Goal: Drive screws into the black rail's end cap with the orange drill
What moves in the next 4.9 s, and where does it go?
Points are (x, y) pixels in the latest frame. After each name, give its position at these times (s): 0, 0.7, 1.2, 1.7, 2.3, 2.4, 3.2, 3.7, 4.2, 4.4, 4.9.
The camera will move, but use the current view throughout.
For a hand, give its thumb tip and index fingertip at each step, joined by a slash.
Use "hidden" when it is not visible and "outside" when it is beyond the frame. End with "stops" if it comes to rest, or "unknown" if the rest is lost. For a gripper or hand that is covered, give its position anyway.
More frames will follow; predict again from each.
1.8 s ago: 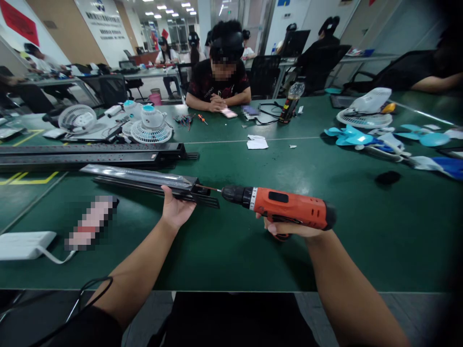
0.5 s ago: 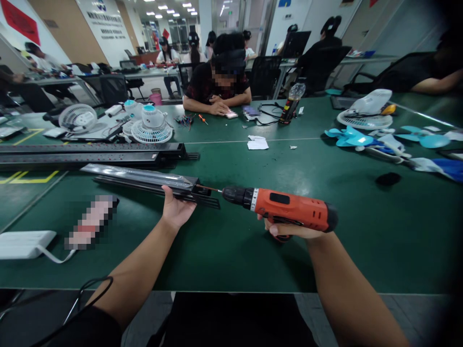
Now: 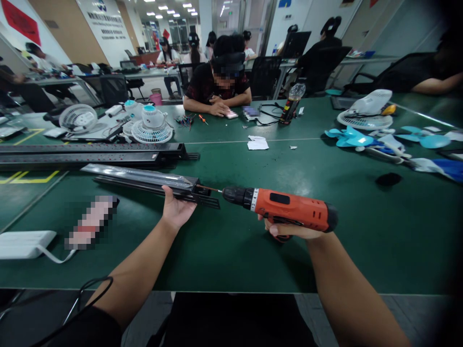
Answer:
right hand: (268, 229)/(263, 223) (269, 229)/(260, 220) (268, 228)/(259, 220) (268, 228)/(261, 221) (266, 229)/(262, 224) (267, 230)/(263, 225) (266, 229)/(262, 224) (267, 229)/(262, 223) (268, 229)/(262, 223) (268, 230)/(264, 226) (269, 233)/(271, 231)

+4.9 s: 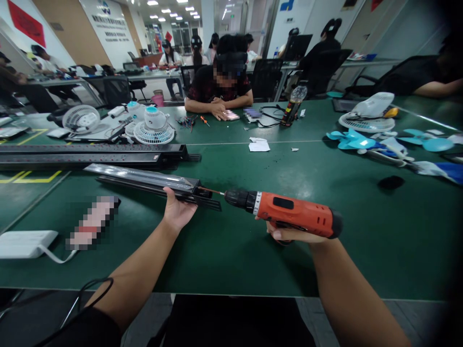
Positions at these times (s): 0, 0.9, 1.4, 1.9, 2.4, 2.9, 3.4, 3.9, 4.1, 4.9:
right hand: (270, 235)/(272, 234) (266, 228)/(270, 233) (272, 235)/(265, 231) (270, 232)/(265, 228) stops

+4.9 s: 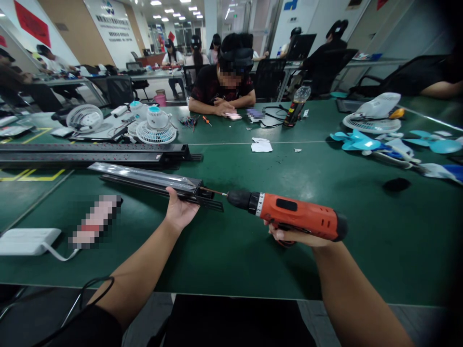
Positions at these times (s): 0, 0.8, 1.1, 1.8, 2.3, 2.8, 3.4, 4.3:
right hand: (272, 234)/(268, 228) (271, 234)/(269, 232) (271, 235)/(274, 235) (270, 231)/(268, 229) (270, 228)/(270, 233) (271, 227)/(268, 229) (273, 233)/(265, 227) (273, 237)/(280, 236)

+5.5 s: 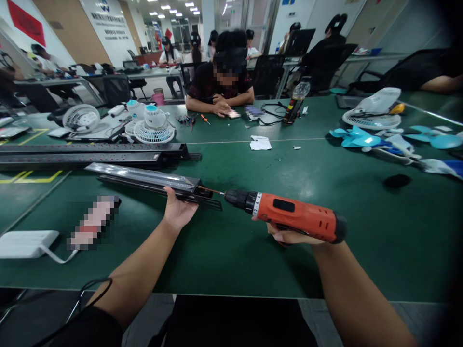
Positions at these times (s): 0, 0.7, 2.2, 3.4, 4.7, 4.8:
right hand: (275, 235)/(279, 237) (272, 237)/(268, 232) (272, 237)/(280, 237) (273, 238)/(271, 234) (273, 238)/(279, 238) (273, 237)/(282, 238)

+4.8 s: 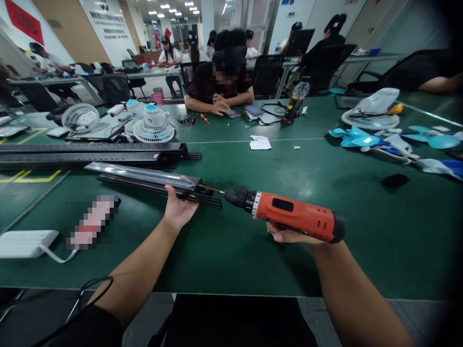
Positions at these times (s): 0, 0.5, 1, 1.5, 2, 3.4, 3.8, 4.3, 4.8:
right hand: (273, 236)/(281, 236) (273, 236)/(284, 236) (274, 235)/(284, 236) (276, 247)/(272, 235) (272, 238)/(279, 236) (270, 233)/(270, 234) (270, 234)/(275, 236) (269, 232)/(279, 237) (270, 228)/(264, 226)

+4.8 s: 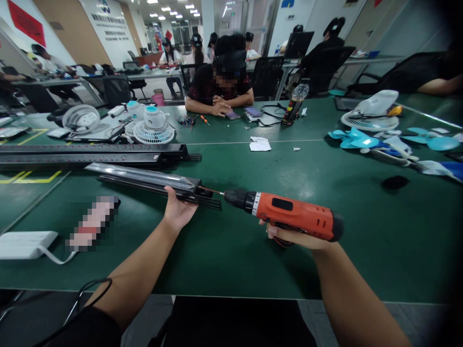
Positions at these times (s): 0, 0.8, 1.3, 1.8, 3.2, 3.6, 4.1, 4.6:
right hand: (269, 229)/(264, 227) (269, 231)/(267, 233) (269, 236)/(270, 236) (269, 232)/(264, 230) (269, 233)/(263, 229) (269, 234)/(265, 231) (267, 229)/(272, 234) (268, 226)/(265, 226)

